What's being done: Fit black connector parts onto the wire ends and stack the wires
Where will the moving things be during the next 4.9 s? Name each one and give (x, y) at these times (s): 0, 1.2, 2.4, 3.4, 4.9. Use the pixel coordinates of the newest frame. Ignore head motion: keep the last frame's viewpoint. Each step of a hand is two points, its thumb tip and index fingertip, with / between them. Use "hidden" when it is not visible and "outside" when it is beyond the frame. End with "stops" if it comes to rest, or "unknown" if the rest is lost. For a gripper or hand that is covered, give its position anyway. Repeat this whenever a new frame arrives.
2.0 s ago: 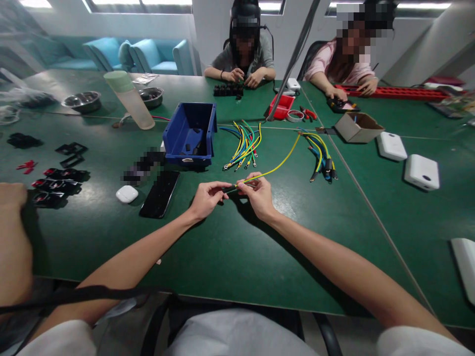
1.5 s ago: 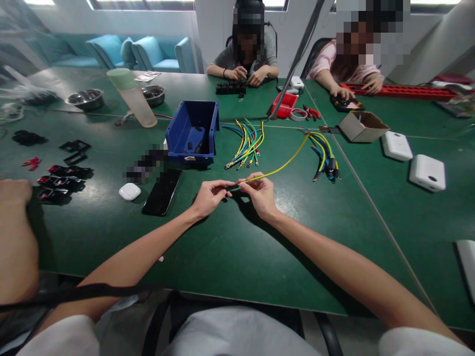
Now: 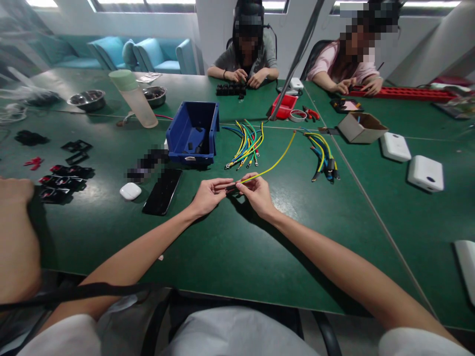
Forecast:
yellow-green wire: (273, 167) (270, 170) (273, 162) (267, 160) (334, 139)
black connector sleeve: (232, 186) (232, 185) (237, 186) (242, 190) (322, 168)
left hand: (232, 193)/(234, 181) (232, 191)/(233, 181) (235, 193)/(237, 186) (233, 191)/(234, 187) (195, 154)/(197, 151)
right hand: (238, 186)/(244, 180) (239, 185)/(246, 178) (240, 185)/(245, 173) (245, 184)/(248, 168) (326, 161)/(329, 151)

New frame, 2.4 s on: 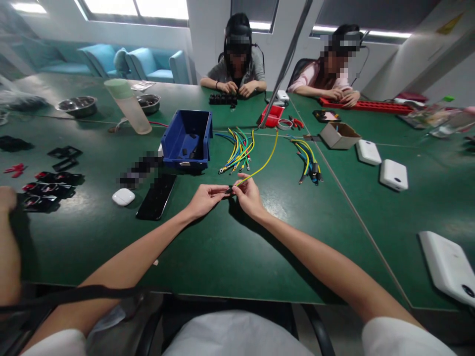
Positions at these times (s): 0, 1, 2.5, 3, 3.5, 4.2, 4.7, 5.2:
yellow-green wire: (263, 166) (258, 165) (316, 145) (319, 145) (319, 151) (314, 154) stops
black connector sleeve: (231, 189) (236, 193) (307, 171) (315, 172) (316, 175) hidden hidden hidden
left hand: (229, 196)/(230, 189) (227, 193)/(228, 190) (191, 159)/(193, 156) (200, 154)/(198, 148) (197, 156)/(199, 153) (199, 157)/(198, 158) (196, 156)/(199, 157) (199, 150)/(197, 154)
right hand: (234, 188)/(238, 176) (238, 187)/(241, 172) (310, 165)/(312, 155) (318, 167)/(317, 157) (317, 171)/(319, 161) (315, 172)/(316, 164) (315, 172)/(317, 171) (314, 170)/(318, 165)

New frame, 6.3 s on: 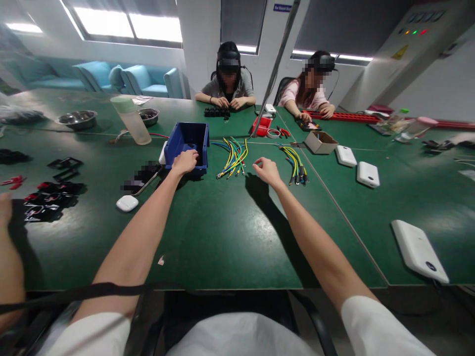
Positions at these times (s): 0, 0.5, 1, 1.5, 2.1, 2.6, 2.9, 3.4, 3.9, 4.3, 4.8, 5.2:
yellow-green wire: hidden hidden (243, 156) (246, 161) (252, 165) (252, 168) (257, 172) (263, 177) (268, 174) (271, 174) (269, 175) (267, 173)
black connector sleeve: hidden hidden hidden hidden hidden hidden hidden hidden (189, 151) (193, 162) (199, 174) (215, 185)
left hand: (197, 155)/(198, 158) (198, 157)/(199, 158) (198, 158)/(198, 161) (197, 160)/(199, 159) (196, 161)/(198, 158) (196, 162)/(198, 159) (196, 162)/(199, 160) (198, 161)/(198, 159) (191, 150)/(191, 149) (194, 163)/(194, 162) (202, 174)/(202, 173) (215, 185)/(217, 186)
right hand: (255, 166)/(256, 165) (242, 161)/(244, 169) (238, 162)/(243, 165) (244, 162)/(246, 166) (247, 165)/(249, 168) (244, 166)/(248, 169) (244, 176)/(250, 178) (249, 182)/(256, 181) stops

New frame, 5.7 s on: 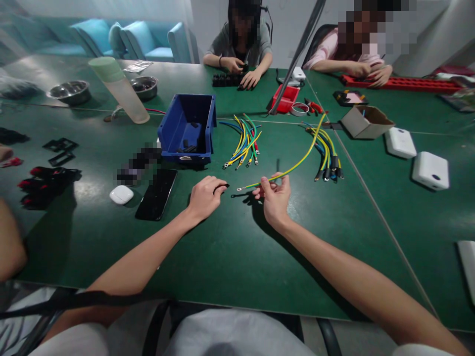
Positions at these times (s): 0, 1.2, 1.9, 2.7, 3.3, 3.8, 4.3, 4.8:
yellow-green wire: (292, 168) (304, 168) (309, 167) (316, 166) (320, 163) (313, 165) stops
black connector sleeve: (223, 186) (226, 190) (226, 189) (226, 189) (227, 189) (227, 190) (229, 191) (231, 193)
left hand: (225, 186)/(229, 188) (227, 192)/(230, 192) (227, 192)/(230, 191) (228, 192)/(231, 190) (228, 192)/(232, 191) (228, 192)/(232, 191) (231, 194)/(235, 193) (235, 196)/(235, 192)

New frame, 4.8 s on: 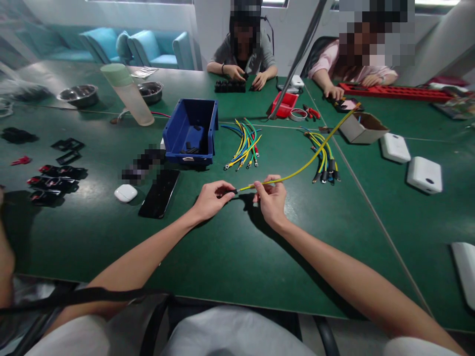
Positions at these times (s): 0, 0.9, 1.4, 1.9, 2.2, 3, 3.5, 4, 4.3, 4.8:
yellow-green wire: (306, 165) (303, 167) (298, 167) (299, 168) (300, 167) (297, 168) stops

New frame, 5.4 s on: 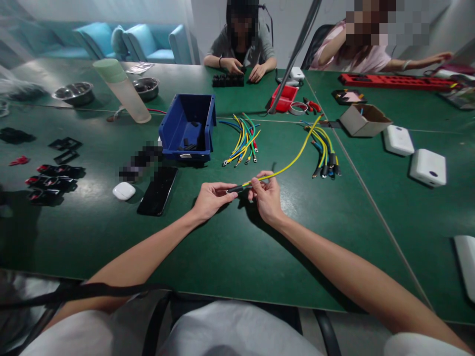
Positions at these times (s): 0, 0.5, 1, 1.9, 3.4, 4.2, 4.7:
yellow-green wire: (289, 165) (278, 170) (287, 167) (300, 163) (307, 165) (312, 155) (301, 150)
right hand: (254, 179)/(260, 177) (249, 182)/(255, 181) (250, 182)/(257, 181) (249, 183)/(256, 181) (249, 182)/(253, 174) (240, 191)/(252, 184) (238, 192)/(247, 184)

